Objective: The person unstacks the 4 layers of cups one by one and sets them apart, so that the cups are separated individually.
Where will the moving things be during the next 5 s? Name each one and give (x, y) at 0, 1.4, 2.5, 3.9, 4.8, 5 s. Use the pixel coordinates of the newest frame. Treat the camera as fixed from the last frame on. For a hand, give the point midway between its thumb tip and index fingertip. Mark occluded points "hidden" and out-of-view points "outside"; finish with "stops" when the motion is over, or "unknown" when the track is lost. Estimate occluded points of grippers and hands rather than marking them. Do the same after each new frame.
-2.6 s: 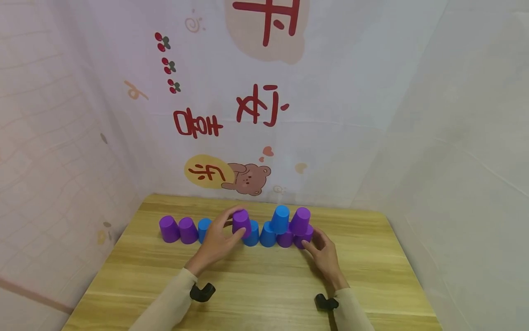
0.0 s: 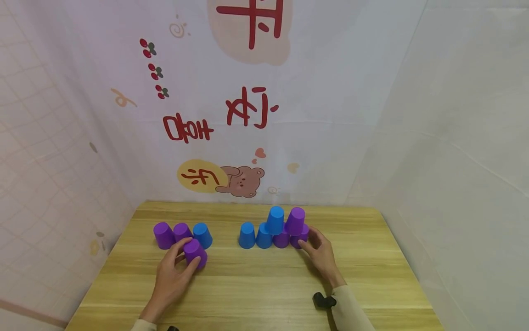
left hand: (192, 251) (193, 253) (195, 252) (216, 242) (267, 225) (273, 221)

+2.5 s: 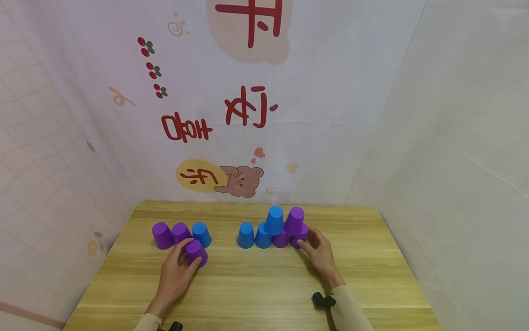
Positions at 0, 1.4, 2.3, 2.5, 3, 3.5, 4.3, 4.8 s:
blue plastic cup: (274, 220) (274, 220) (274, 220) (274, 220) (274, 220) (275, 219) (273, 221) (264, 222)
left hand: (194, 252) (215, 242) (266, 225) (273, 221) (278, 216) (278, 216) (277, 217) (268, 220)

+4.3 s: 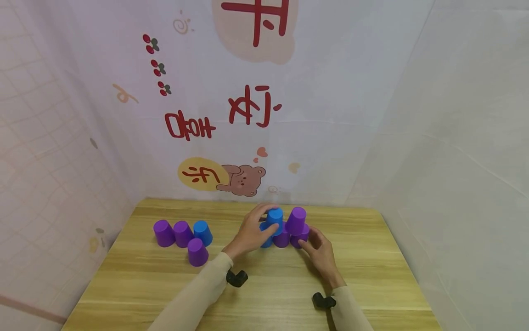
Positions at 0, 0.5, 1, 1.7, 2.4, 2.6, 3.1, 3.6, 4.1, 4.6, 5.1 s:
blue plastic cup: (274, 221) (266, 222) (255, 227) (233, 236) (198, 235) (185, 237) (170, 239) (173, 245) (176, 249) stops
left hand: (279, 217) (270, 219) (258, 224) (235, 231) (195, 231) (183, 232) (167, 235) (169, 241) (174, 246) stops

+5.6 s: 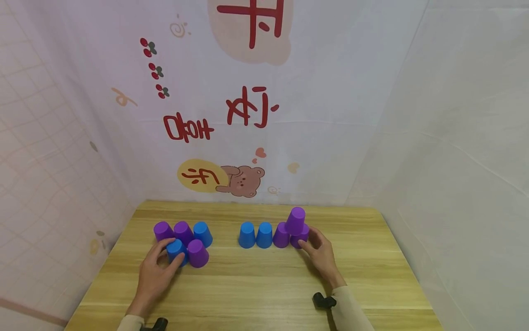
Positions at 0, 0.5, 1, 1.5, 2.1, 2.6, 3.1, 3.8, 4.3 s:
left hand: (177, 249) (172, 243) (183, 233) (219, 224) (266, 223) (289, 216) (300, 215) stops

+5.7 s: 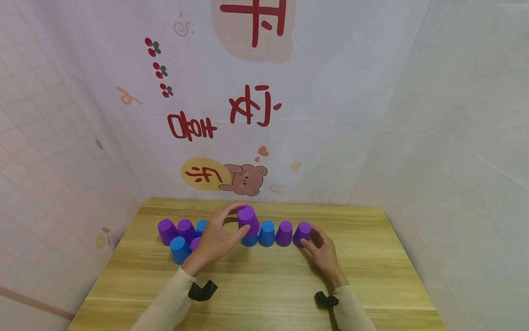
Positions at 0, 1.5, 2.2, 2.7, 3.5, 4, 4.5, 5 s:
purple plastic cup: (249, 221) (157, 232) (154, 242) (159, 247) stops
left hand: (247, 217) (152, 229) (147, 239) (153, 244) (155, 247) (157, 247) (157, 244) (161, 232)

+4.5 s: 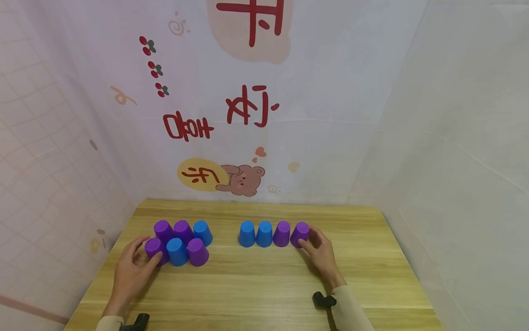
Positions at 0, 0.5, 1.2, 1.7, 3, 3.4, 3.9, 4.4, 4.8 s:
blue plastic cup: (246, 234) (246, 234) (246, 234) (246, 234) (246, 234) (247, 234) (246, 235) (243, 241) (237, 249)
left hand: (152, 246) (157, 234) (215, 225) (240, 226) (248, 228) (249, 229) (248, 230) (244, 236) (237, 245)

